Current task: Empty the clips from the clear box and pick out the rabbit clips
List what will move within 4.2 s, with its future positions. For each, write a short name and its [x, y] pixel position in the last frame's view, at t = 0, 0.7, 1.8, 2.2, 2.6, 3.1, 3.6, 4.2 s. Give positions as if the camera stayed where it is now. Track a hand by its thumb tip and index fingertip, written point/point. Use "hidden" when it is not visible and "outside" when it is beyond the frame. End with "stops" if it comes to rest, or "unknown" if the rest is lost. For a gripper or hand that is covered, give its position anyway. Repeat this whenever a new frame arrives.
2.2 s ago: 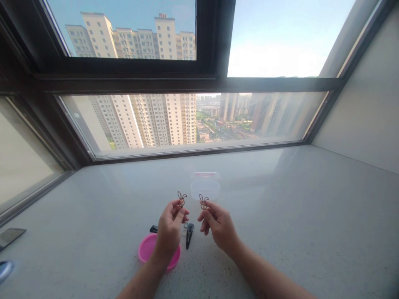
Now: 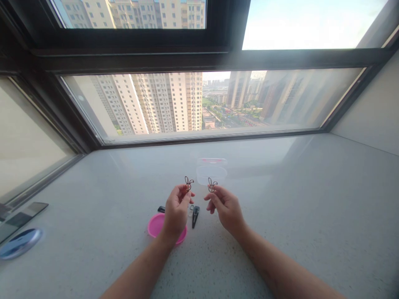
brown rabbit hair clip: [212, 185] [214, 187] [207, 191] [208, 191] [207, 191] [208, 191] [209, 187] [212, 184]
right hand: [211, 193]/[209, 189] [212, 192]/[209, 188] [204, 198]/[203, 198] [204, 198]/[204, 198] [204, 198]/[203, 199] [204, 198]/[207, 199] [209, 192]/[205, 195] [213, 190]/[207, 192]

